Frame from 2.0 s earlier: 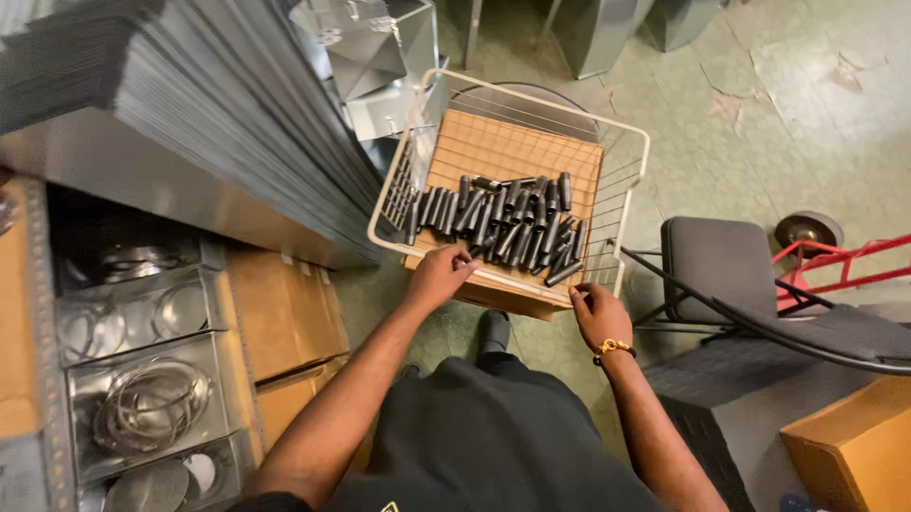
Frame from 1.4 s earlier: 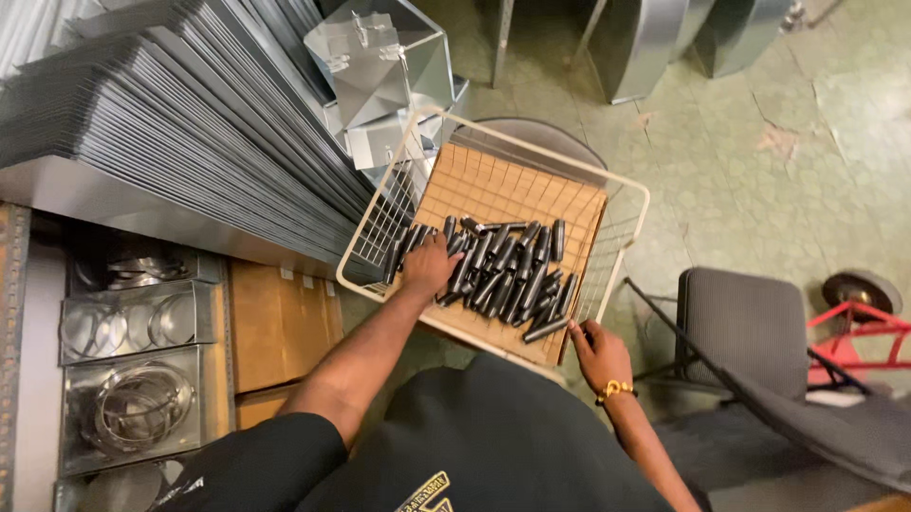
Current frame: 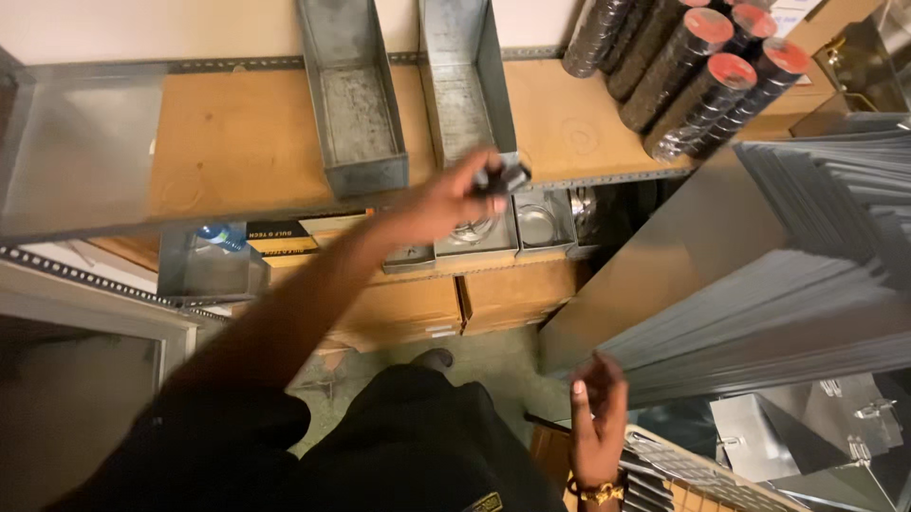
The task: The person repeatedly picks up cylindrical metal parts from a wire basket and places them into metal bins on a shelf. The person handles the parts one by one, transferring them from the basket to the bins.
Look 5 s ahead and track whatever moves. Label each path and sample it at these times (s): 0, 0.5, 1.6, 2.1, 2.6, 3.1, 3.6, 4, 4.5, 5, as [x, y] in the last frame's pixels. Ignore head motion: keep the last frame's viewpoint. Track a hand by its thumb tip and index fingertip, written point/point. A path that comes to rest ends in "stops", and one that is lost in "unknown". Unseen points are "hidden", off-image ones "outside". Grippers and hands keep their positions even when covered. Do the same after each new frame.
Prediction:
dark metal pipe nipple: [503, 179] [478, 61] hidden hidden hidden hidden hidden hidden hidden hidden
left hand: [502, 202]/[499, 181] [469, 55]/[469, 62] [479, 29]/[474, 33] [571, 287]/[550, 269] outside outside outside outside outside outside
right hand: [582, 382]/[592, 358] [537, 243]/[569, 200] [597, 343]/[631, 316] outside outside outside outside outside outside outside

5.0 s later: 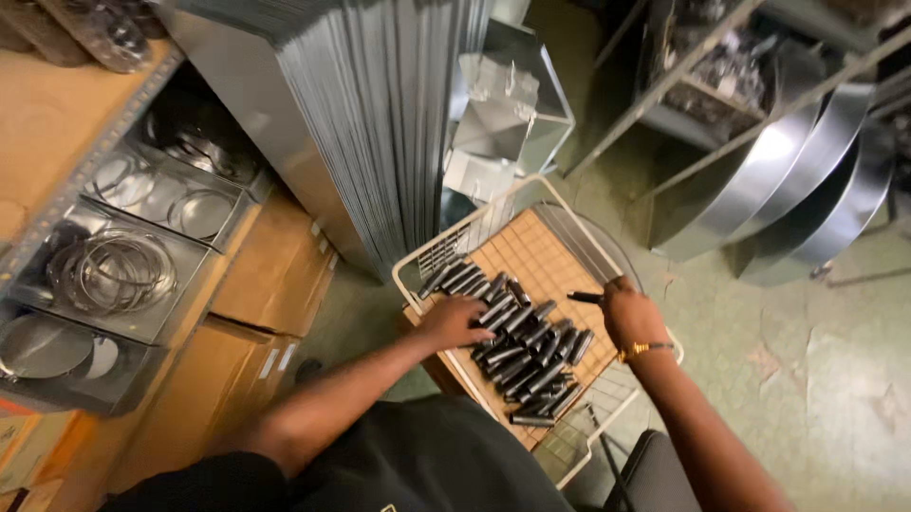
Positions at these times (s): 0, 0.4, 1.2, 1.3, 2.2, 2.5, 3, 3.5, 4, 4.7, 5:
dark metal pipe nipple: [588, 297] [448, 294] outside outside outside outside stops
left hand: [486, 332]/[480, 320] [442, 319]/[450, 269] outside outside outside outside outside outside outside [376, 284]/[373, 259] [474, 331]/[464, 325]
right hand: [607, 303]/[613, 300] [475, 315]/[474, 310] outside outside outside outside outside outside [52, 202]/[36, 173] [508, 361]/[499, 360] [545, 397]/[538, 397]

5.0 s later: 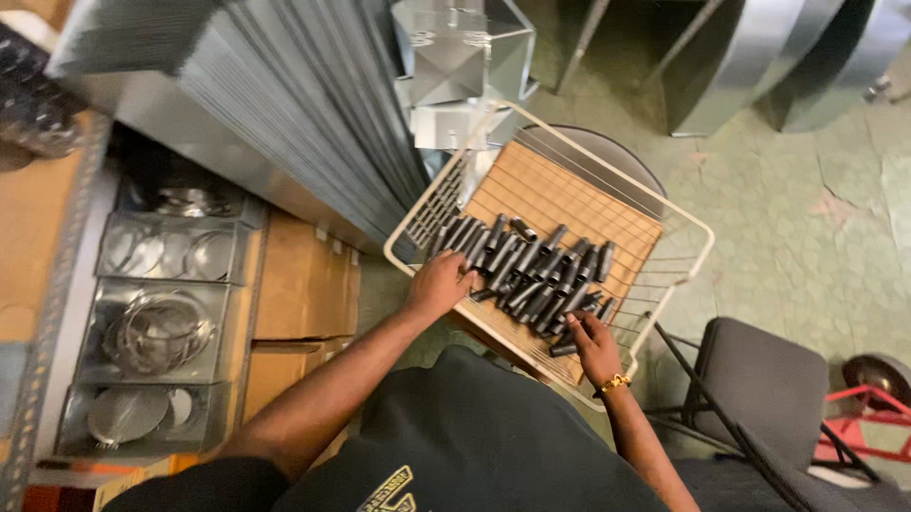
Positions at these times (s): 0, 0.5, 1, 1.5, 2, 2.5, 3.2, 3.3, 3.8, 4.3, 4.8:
dark metal pipe nipple: hidden hidden [350, 288] outside outside hidden hidden hidden hidden hidden hidden
left hand: [475, 275]/[464, 273] [484, 252]/[469, 244] [373, 271]/[380, 277] outside outside outside [321, 326]/[301, 336] [384, 321]/[377, 318] [470, 290]/[456, 291] [471, 298]/[456, 294] [513, 249]/[528, 233]
right hand: [568, 316]/[564, 318] [590, 329]/[582, 324] [493, 305]/[493, 312] [341, 292]/[339, 291] [286, 279]/[283, 278] [297, 285]/[295, 282] [472, 310]/[479, 301] [501, 318]/[513, 310] [535, 353]/[552, 353] [536, 357]/[553, 365] [541, 357]/[558, 368]

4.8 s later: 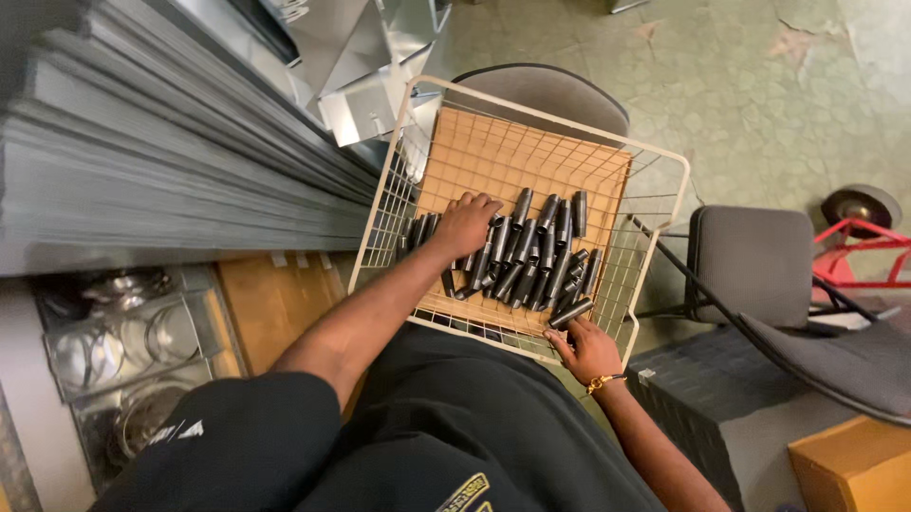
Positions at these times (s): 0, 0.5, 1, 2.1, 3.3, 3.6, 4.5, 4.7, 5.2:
dark metal pipe nipple: [492, 216] [499, 205] [424, 293] outside outside outside stops
left hand: [487, 225]/[498, 203] [502, 220]/[501, 208] [401, 272]/[418, 267] outside outside outside [443, 350]/[442, 337] [427, 304]/[426, 294] [436, 236]/[452, 213]
right hand: [548, 336]/[568, 339] [552, 340]/[570, 337] [539, 347]/[563, 340] outside outside outside/[225, 481] [516, 340]/[538, 323] [507, 349]/[519, 326] [511, 345]/[515, 334]

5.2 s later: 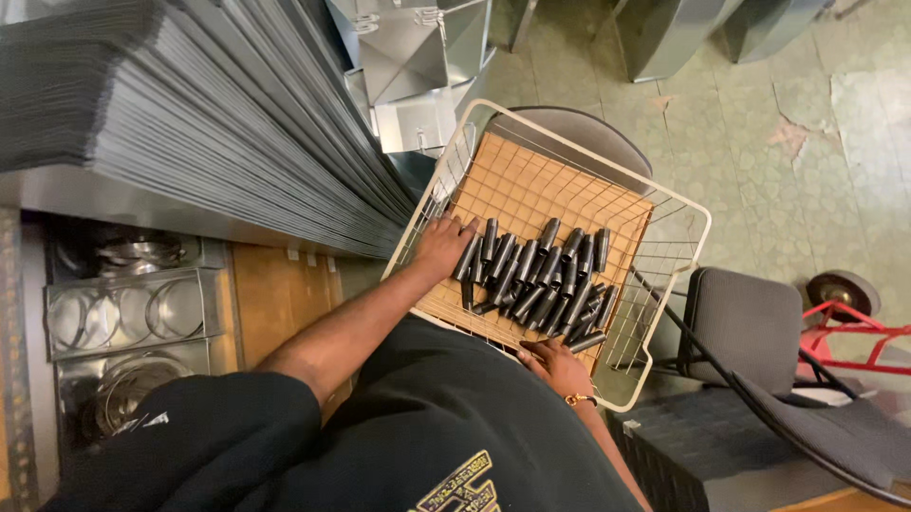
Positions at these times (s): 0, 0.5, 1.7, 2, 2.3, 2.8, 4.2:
left hand: [461, 242]/[479, 222] [443, 273]/[481, 223] outside outside outside outside outside
right hand: [519, 358]/[521, 349] [536, 339]/[536, 337] outside/[377, 488] outside outside outside outside

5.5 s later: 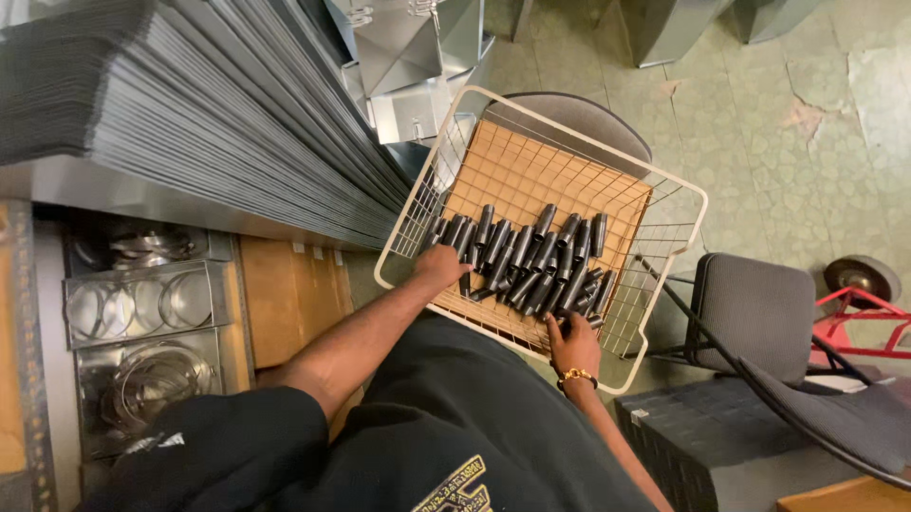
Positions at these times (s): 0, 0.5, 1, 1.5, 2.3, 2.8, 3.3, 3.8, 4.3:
dark metal pipe nipple: hidden hidden [496, 282] [384, 433] outside outside outside outside outside
left hand: [475, 268]/[453, 268] [466, 271]/[453, 268] [470, 310]/[473, 301] [392, 467]/[363, 405] outside outside outside outside [157, 424]/[112, 411]
right hand: [544, 315]/[559, 318] [545, 315]/[560, 326] [531, 299]/[539, 272] [379, 461]/[374, 419] outside/[14, 500] outside outside outside [248, 410]/[252, 356]

